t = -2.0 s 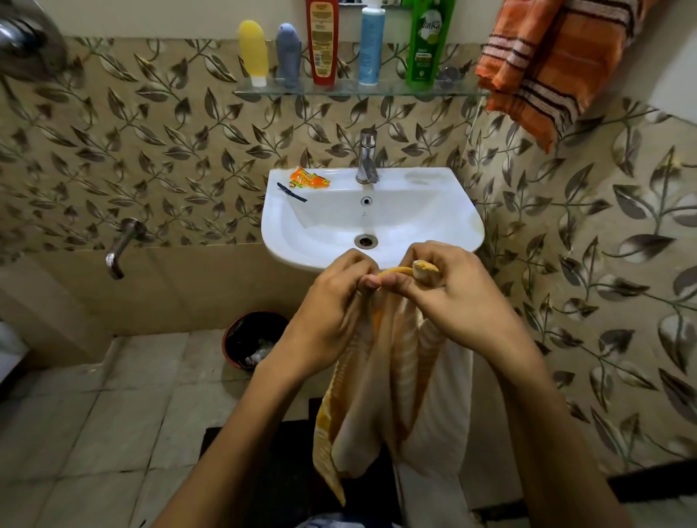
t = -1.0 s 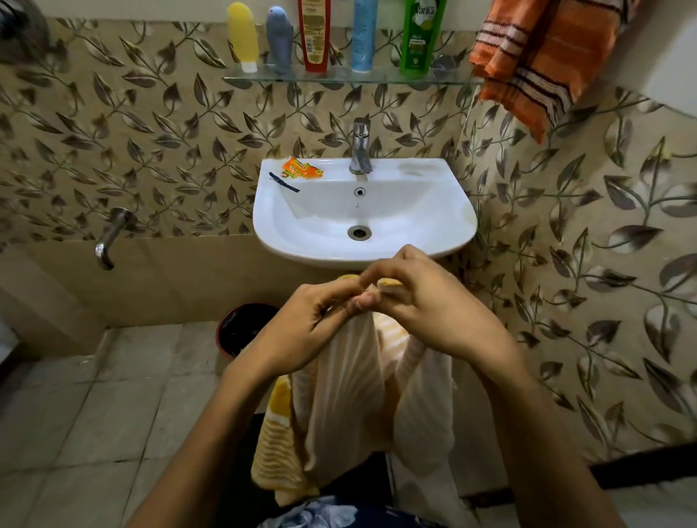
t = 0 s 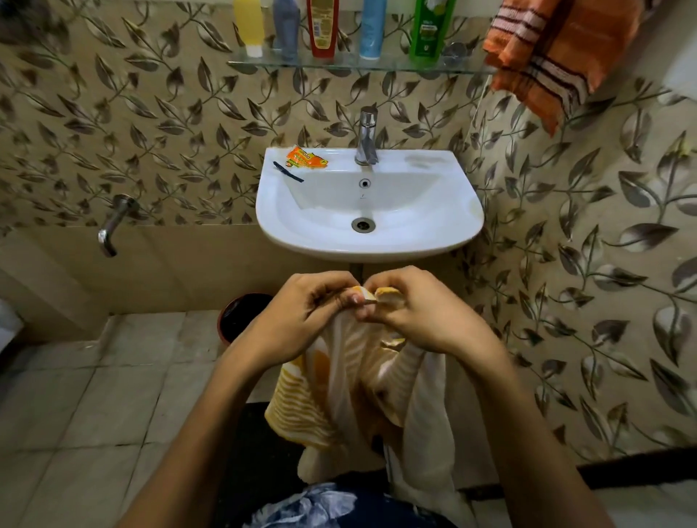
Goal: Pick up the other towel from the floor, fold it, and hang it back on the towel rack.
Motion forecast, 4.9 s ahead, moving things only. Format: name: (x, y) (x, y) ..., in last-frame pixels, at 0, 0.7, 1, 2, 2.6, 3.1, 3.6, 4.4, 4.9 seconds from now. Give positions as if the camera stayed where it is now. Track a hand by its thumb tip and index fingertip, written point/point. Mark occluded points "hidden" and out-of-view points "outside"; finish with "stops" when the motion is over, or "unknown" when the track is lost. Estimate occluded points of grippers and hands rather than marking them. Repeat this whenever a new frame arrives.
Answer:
yellow and white striped towel: (365, 392) (374, 356) (368, 390) (365, 386) (354, 391) (346, 390) (329, 397) (312, 394) (308, 372)
left hand: (361, 289)/(367, 304) (331, 268)/(335, 282) (357, 284)/(367, 274) (331, 302)/(336, 279) (337, 300)/(344, 297) (342, 298)/(336, 308) (333, 312)/(342, 310) (315, 284)/(332, 295) (279, 234)/(301, 234)
right hand: (345, 314)/(347, 303) (422, 249)/(424, 249) (351, 283)/(358, 281) (366, 291)/(369, 297) (334, 311)/(331, 302) (372, 279)/(374, 273) (329, 316)/(336, 308) (322, 322)/(322, 307) (334, 348)/(322, 344)

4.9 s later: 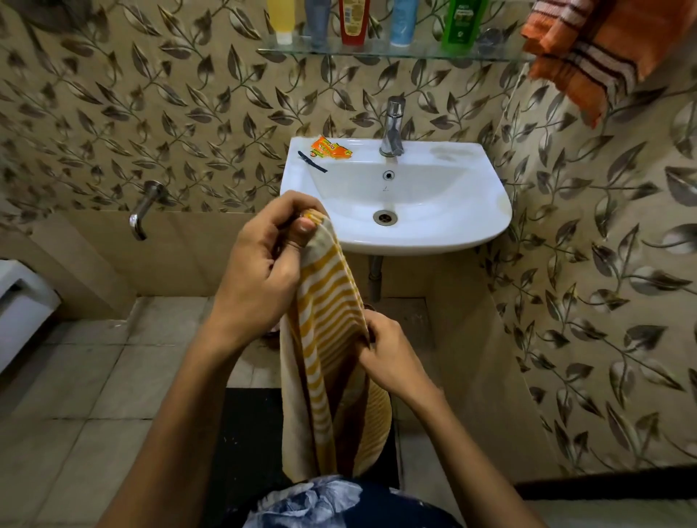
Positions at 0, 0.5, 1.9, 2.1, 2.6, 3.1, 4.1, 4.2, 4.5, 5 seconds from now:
yellow and white striped towel: (330, 359) hidden hidden (320, 312) (323, 308) (347, 364) (306, 332) (311, 336) (330, 359) (348, 354)

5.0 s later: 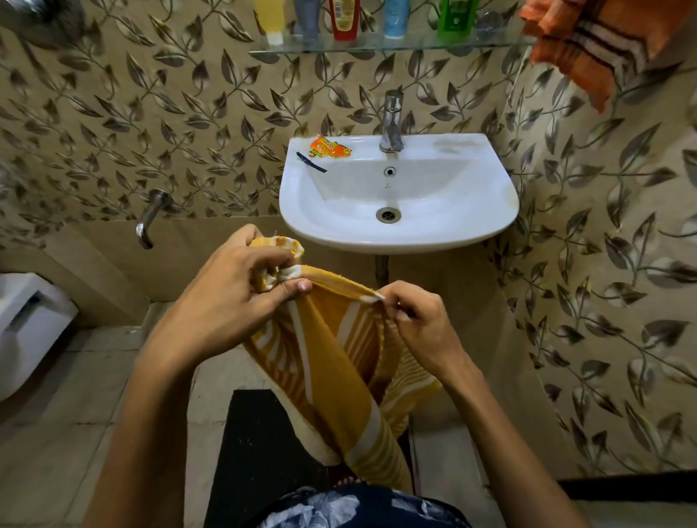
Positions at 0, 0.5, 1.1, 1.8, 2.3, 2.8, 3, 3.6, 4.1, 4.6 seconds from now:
yellow and white striped towel: (343, 365) (311, 356) (309, 373) (350, 376) (342, 352) (376, 392) (385, 383) (342, 386) (348, 411) (350, 419)
left hand: (311, 282)/(303, 278) (310, 269)/(292, 266) (311, 329)/(316, 243) (343, 311)/(339, 314) (331, 311)/(327, 262) (381, 352)/(379, 332) (360, 333)/(343, 326) (306, 312)/(314, 289) (340, 341)/(342, 337) (345, 367)/(359, 371)
right hand: (395, 308)/(384, 312) (342, 319)/(355, 316) (356, 312)/(351, 324) (381, 337)/(372, 330) (400, 310)/(406, 326) (375, 331)/(369, 342) (422, 336)/(417, 324) (386, 322)/(402, 325) (335, 361)/(334, 333) (371, 364)/(359, 351)

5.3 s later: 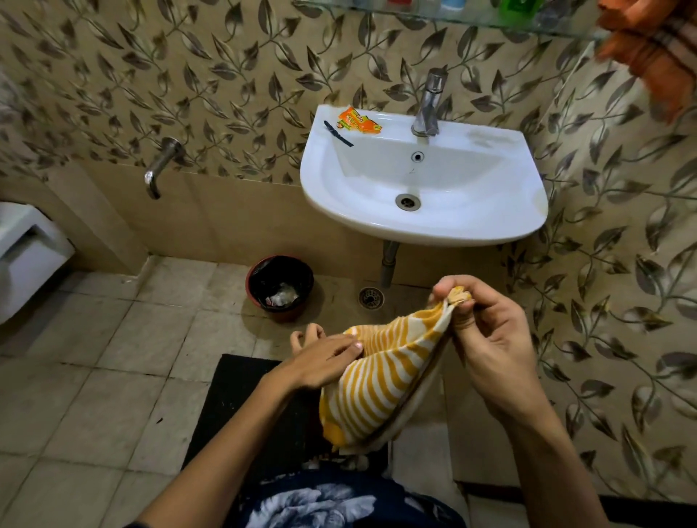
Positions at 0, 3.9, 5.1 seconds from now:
yellow and white striped towel: (379, 376) (317, 353) (338, 357)
left hand: (360, 342)/(362, 363) (274, 354)/(269, 290) (335, 302)/(333, 264)
right hand: (450, 294)/(429, 293) (387, 332)/(372, 328) (348, 342)/(336, 318)

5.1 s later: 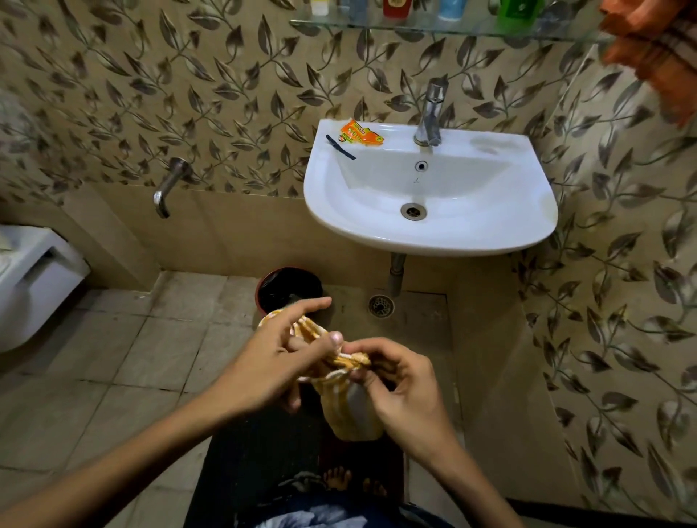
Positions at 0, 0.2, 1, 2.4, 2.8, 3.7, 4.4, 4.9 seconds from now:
yellow and white striped towel: (343, 386) (357, 360) (387, 313) hidden hidden hidden outside outside
left hand: (338, 331)/(335, 289) (334, 385)/(326, 335) (349, 237)/(355, 214) unknown
right hand: (354, 368)/(340, 346) (386, 334)/(380, 320) (483, 248)/(512, 234) unknown

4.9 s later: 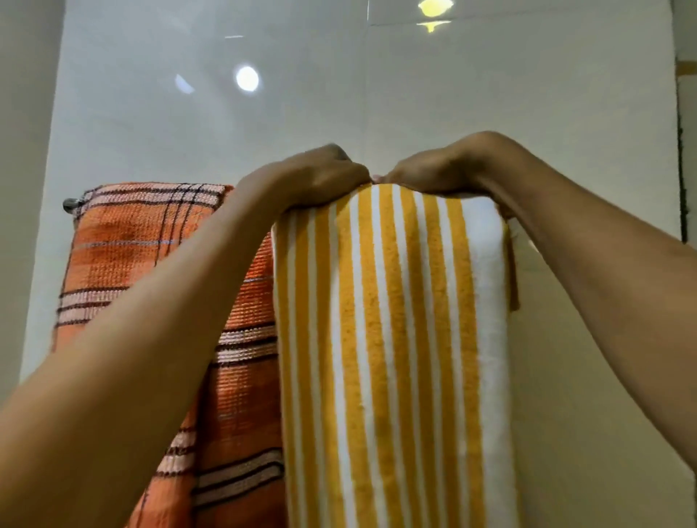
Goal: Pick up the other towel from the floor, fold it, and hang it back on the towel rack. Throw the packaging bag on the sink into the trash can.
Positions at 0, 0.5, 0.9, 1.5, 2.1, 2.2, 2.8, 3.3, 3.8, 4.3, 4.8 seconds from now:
yellow and white striped towel: (394, 354) (381, 358) (377, 364) (388, 365) (395, 374) (399, 380) (391, 410) (400, 460) (456, 454) (456, 454) hidden
left hand: (375, 169)/(361, 190) (341, 170)/(337, 185) (343, 181)/(340, 180) (354, 181)/(357, 185) (348, 171)/(350, 171) (347, 168)/(348, 165) (389, 171)/(342, 217) (387, 158)/(363, 123) (406, 430)/(363, 330) unknown
right hand: (367, 182)/(371, 213) (422, 189)/(421, 194) (415, 188)/(412, 192) (434, 191)/(426, 190) (433, 181)/(435, 181) (442, 195)/(430, 186) (405, 165)/(413, 184) (416, 154)/(423, 160) (414, 422)/(423, 319) unknown

